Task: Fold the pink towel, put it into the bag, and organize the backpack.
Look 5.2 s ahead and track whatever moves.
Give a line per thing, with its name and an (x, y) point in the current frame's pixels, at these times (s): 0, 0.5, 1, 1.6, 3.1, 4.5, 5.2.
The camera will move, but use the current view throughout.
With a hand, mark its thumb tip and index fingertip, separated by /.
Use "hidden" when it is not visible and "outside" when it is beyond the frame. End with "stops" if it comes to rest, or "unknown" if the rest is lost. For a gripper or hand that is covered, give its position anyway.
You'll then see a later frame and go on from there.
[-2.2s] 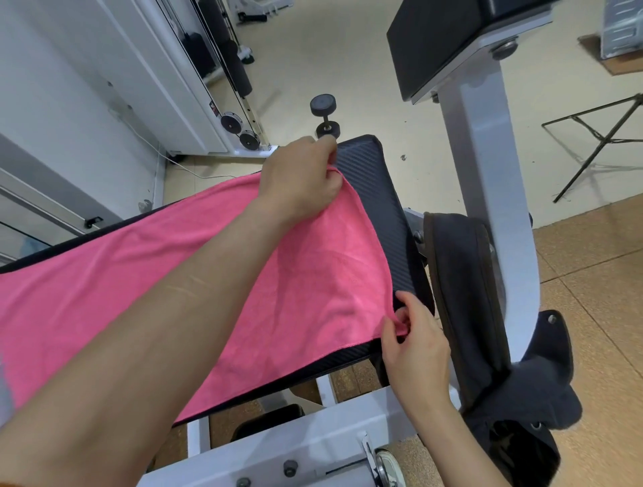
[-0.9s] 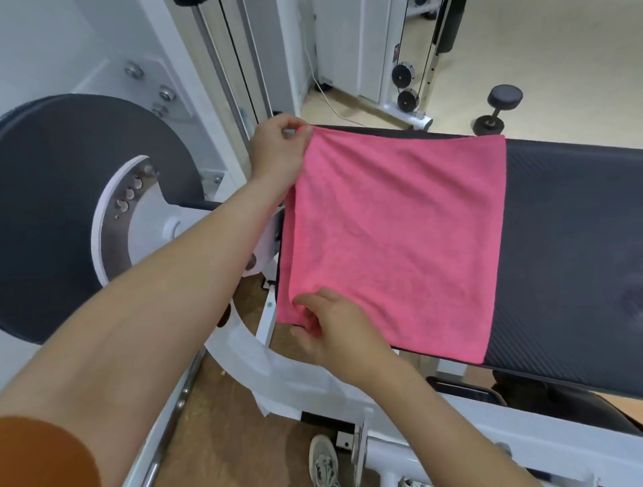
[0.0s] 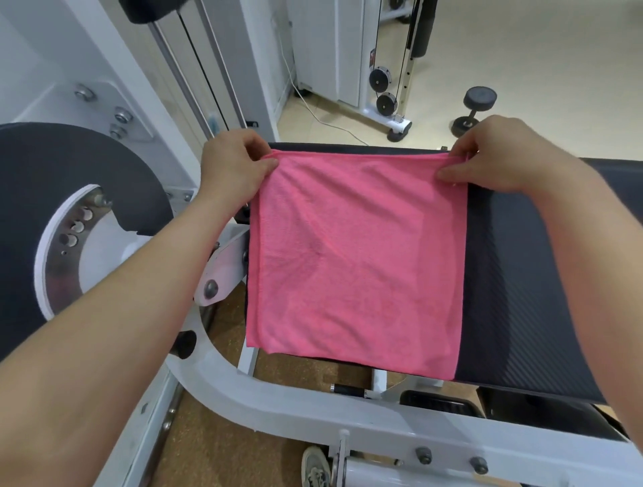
pink towel: (357, 261) (360, 268) (554, 319) (484, 272) (433, 261) (430, 301) (430, 303)
left hand: (278, 158)/(274, 153) (278, 164)/(283, 153) (417, 196)/(450, 172) (345, 199)/(371, 193) (271, 270)/(296, 252) (341, 223)/(344, 217) (348, 218)/(351, 212)
right hand: (438, 174)/(447, 174) (503, 187)/(513, 156) outside (482, 214)/(489, 187) (422, 397)/(410, 373) (532, 298)/(525, 296) (527, 300)/(532, 295)

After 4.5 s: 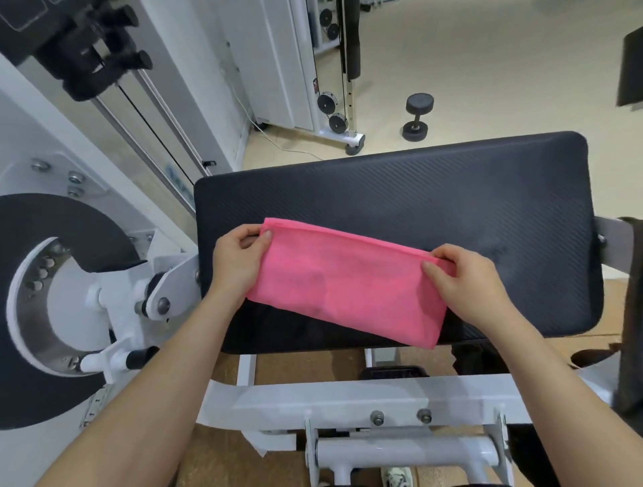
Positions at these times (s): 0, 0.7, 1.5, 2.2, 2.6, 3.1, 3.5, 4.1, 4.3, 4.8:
pink towel: (350, 281) (352, 283) (283, 278) (282, 293) (280, 277) (302, 306) (302, 296) (308, 295) (309, 297) (293, 261)
left hand: (268, 231)/(270, 226) (273, 227)/(277, 221) (231, 318)/(195, 312) (244, 371)/(227, 336) (259, 348)/(254, 297) (277, 367)/(271, 368) (270, 268)/(272, 281) (275, 261)/(270, 236) (277, 263)/(281, 252) (271, 304)/(280, 280)
right hand: (426, 262)/(423, 261) (428, 264)/(432, 260) (274, 270)/(263, 247) (267, 315)/(246, 293) (253, 375)/(241, 307) (314, 339)/(306, 340) (314, 259)/(320, 258) (315, 255)/(328, 241) (312, 258)/(323, 239) (330, 291)/(326, 281)

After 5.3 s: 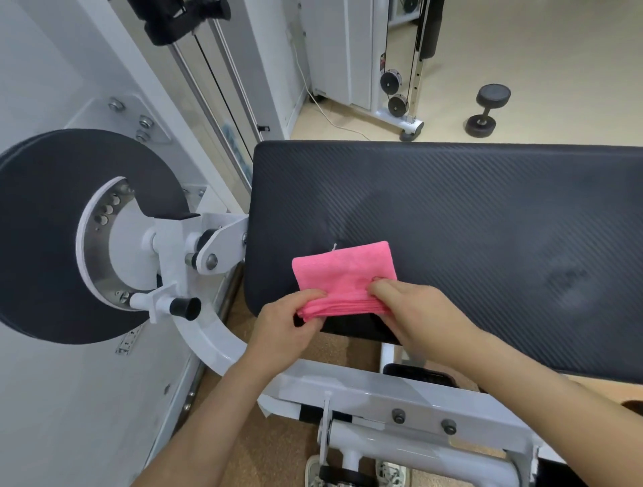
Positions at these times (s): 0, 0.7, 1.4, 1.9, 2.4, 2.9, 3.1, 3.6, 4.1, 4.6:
pink towel: (345, 279) (342, 267) (369, 276) (461, 446) outside outside outside outside outside outside
dark canvas backpack: hidden hidden hidden outside outside outside outside (591, 447) outside outside
left hand: (323, 313)/(330, 295) (312, 257)/(295, 247) (365, 300)/(359, 284) (461, 430)/(445, 387) outside outside outside outside outside outside
right hand: (375, 309)/(376, 303) (364, 247)/(370, 229) (403, 227)/(383, 258) (461, 450)/(452, 410) outside outside outside outside outside outside

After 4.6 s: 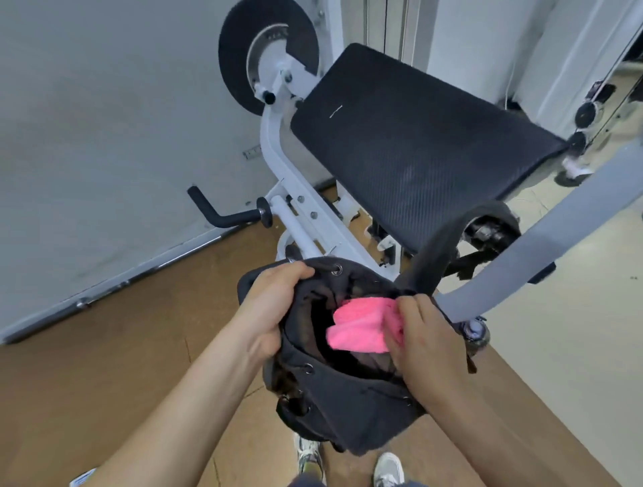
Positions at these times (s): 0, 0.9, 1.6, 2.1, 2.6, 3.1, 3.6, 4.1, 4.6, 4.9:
pink towel: (364, 325) (355, 360) hidden hidden hidden hidden hidden hidden hidden hidden
dark canvas backpack: (347, 367) (366, 383) (381, 385) (391, 403) (390, 379) (397, 376) (416, 356) (336, 290) (337, 291) (328, 294)
left hand: (314, 271)/(322, 273) (314, 288)/(309, 301) (355, 313)/(347, 297) (275, 309)/(292, 326) (278, 381)/(283, 381) (339, 389)/(328, 356) (322, 363)/(336, 371) (245, 183)/(246, 171) (347, 262)/(344, 258) (338, 246)/(338, 253)
right hand: (385, 324)/(396, 319) (364, 360)/(351, 360) (370, 344)/(359, 307) (344, 343)/(308, 306) (367, 354)/(343, 312) (382, 319)/(346, 306) (447, 268)/(422, 269) (426, 257)/(405, 245) (408, 275)/(389, 252) (341, 264)/(356, 213)

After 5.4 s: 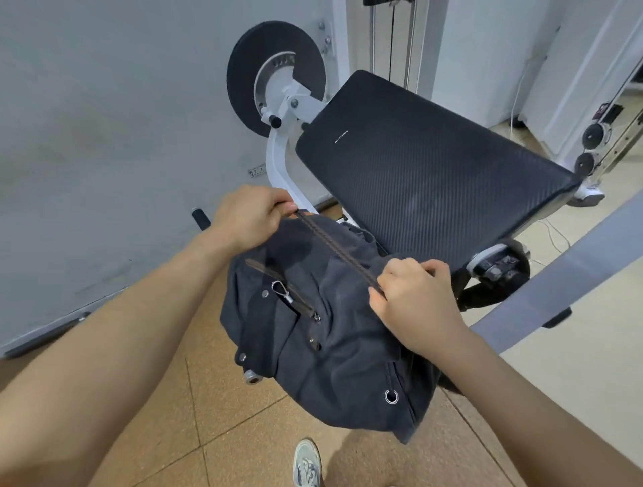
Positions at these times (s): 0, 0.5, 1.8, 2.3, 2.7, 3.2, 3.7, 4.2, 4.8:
dark canvas backpack: (330, 321) (331, 313) (335, 319) (332, 352) (330, 392) (370, 328) (352, 315) (346, 320) (344, 318)
left hand: (289, 201)/(289, 211) (279, 231)/(292, 224) (422, 452)/(400, 438) (431, 473)/outside (418, 469)/(440, 473) (338, 303)/(358, 300) (325, 332)/(329, 335) (313, 338)/(320, 327) (318, 324)/(325, 328)
right hand: (377, 287)/(395, 304) (371, 310)/(385, 324) (420, 409)/(390, 421) outside (634, 457)/(620, 467) (323, 291)/(323, 296) (314, 333)/(318, 326) (312, 328)/(307, 329) (321, 321)/(318, 323)

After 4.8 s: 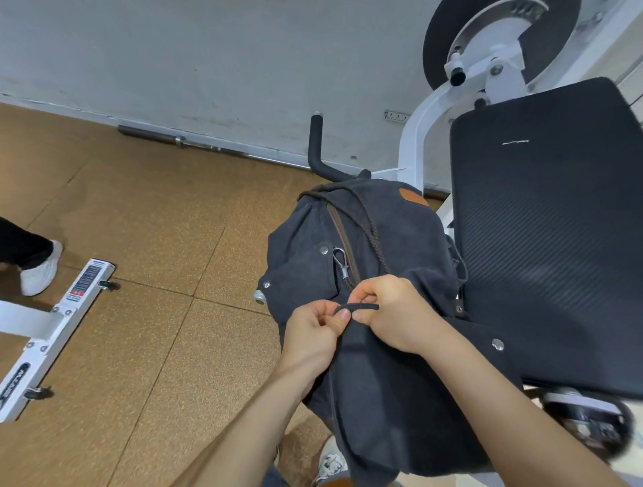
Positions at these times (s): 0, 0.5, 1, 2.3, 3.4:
dark canvas backpack: (377, 326) (388, 322) (402, 324) (404, 313) (407, 318)
left hand: (349, 310)/(352, 318) (353, 300)/(362, 285) (455, 311)/(450, 307) (470, 305)/(500, 281) (402, 297)/(387, 290)
right hand: (353, 310)/(349, 310) (478, 320)/(500, 310) (513, 338)/(511, 328) (466, 300)/(478, 303) (465, 296)/(486, 330)

